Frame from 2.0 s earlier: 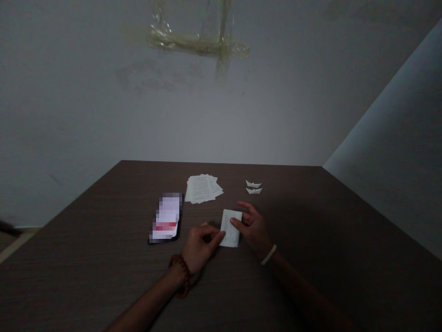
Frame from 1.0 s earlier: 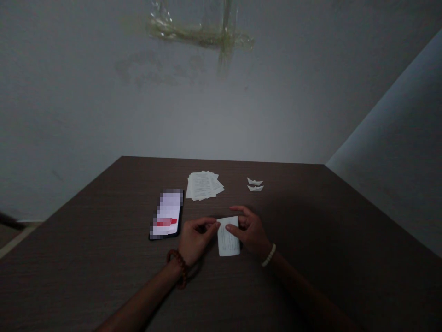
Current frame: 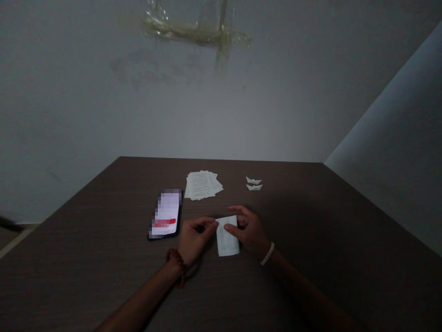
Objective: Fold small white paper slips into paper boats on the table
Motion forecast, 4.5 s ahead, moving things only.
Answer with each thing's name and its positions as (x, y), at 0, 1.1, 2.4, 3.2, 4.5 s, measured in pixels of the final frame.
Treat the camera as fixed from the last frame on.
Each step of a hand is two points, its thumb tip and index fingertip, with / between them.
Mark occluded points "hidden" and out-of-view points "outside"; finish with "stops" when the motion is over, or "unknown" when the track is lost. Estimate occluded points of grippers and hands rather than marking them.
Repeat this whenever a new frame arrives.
right hand: (225, 227)/(228, 211) (230, 217)/(229, 220) stops

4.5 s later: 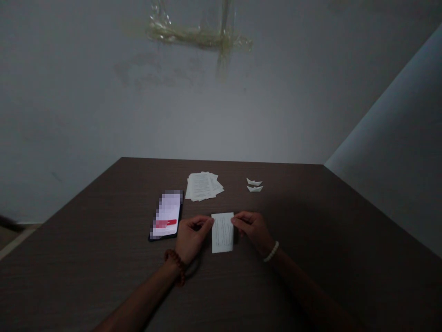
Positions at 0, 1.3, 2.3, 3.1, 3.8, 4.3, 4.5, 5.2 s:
white printed paper slip: (222, 232) (224, 224) (225, 221) (223, 218) (222, 216) (221, 217) (222, 223) (223, 219)
left hand: (214, 220)/(214, 225) (217, 221)/(219, 227) (217, 222)/(218, 228) (216, 221)/(217, 227) (214, 220)/(215, 225) (215, 219)/(215, 225) (216, 222)/(216, 231) (214, 229)/(218, 225)

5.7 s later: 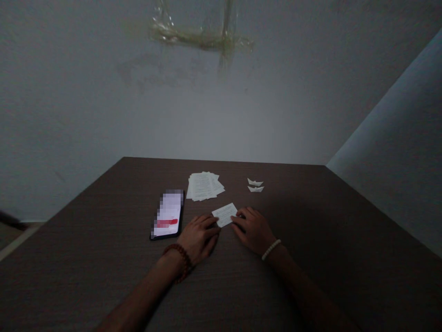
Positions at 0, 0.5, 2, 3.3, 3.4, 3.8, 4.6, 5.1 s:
left hand: (216, 236)/(222, 233) (216, 235)/(222, 227) (211, 238)/(222, 230) (212, 237)/(221, 230) (211, 237)/(221, 229) (212, 237)/(221, 230) (213, 237)/(221, 230) (212, 231)/(218, 223)
right hand: (234, 225)/(231, 221) (236, 232)/(223, 227) (244, 230)/(230, 224) (235, 241)/(223, 229) (233, 242)/(221, 232) (252, 230)/(240, 220) (251, 229)/(239, 221) (244, 237)/(235, 235)

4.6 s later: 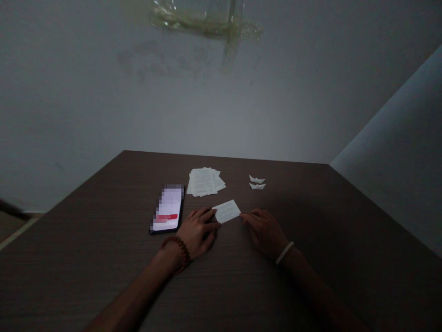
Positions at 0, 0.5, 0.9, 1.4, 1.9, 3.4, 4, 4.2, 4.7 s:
white printed paper slip: (227, 211) (226, 208) (226, 208) (226, 208) (226, 208) (226, 208) (224, 211) (222, 218) (221, 220)
left hand: (212, 233)/(221, 226) (212, 227)/(218, 220) (212, 227)/(218, 220) (215, 236)/(229, 224) (217, 236)/(229, 224) (211, 232)/(216, 224) (213, 232)/(212, 229) (212, 228)/(211, 228) (214, 225)/(216, 215)
right hand: (251, 227)/(240, 218) (245, 234)/(235, 232) (242, 235)/(232, 231) (240, 236)/(232, 233) (240, 234)/(232, 231) (230, 241)/(218, 224) (245, 223)/(243, 223) (233, 217)/(234, 211) (228, 221)/(229, 211)

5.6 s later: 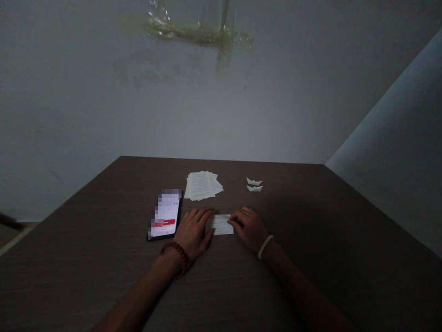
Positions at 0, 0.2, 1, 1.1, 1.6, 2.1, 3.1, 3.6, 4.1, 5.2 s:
white printed paper slip: (220, 224) (220, 221) (220, 222) (221, 222) (221, 222) (221, 222) (223, 227) (223, 225) (221, 219) (216, 216)
left hand: (212, 228)/(215, 213) (213, 230)/(214, 211) (212, 230)/(211, 220) (213, 229)/(211, 220) (211, 230)/(211, 217) (206, 230)/(211, 217) (212, 244)/(216, 235) (212, 241)/(216, 231) (210, 227)/(210, 208) (213, 231)/(213, 235)
right hand: (230, 221)/(231, 222) (231, 219)/(232, 220) (225, 232)/(227, 213) (223, 232)/(225, 212) (224, 231)/(226, 210) (234, 230)/(230, 212) (242, 229)/(234, 228) (238, 236)/(229, 234) (233, 222)/(234, 203) (228, 222)/(227, 221)

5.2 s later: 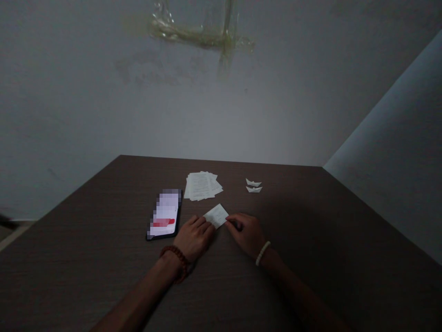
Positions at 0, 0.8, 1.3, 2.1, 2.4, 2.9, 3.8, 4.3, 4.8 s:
white printed paper slip: (215, 217) (216, 216) (216, 217) (218, 230) (218, 232) (218, 233) (220, 232) (219, 230) (223, 230)
left hand: (213, 231)/(213, 235) (213, 233)/(215, 235) (214, 231)/(216, 235) (212, 230)/(217, 211) (215, 233)/(221, 217) (216, 234)/(220, 222) (219, 239)/(221, 236) (215, 237)/(220, 237) (219, 226)/(221, 227)
right hand: (228, 223)/(226, 221) (226, 231)/(218, 227) (233, 221)/(229, 218) (227, 223)/(227, 220) (225, 223)/(225, 226) (226, 231)/(223, 219) (230, 228)/(224, 228) (230, 229)/(224, 228) (226, 222)/(223, 219)

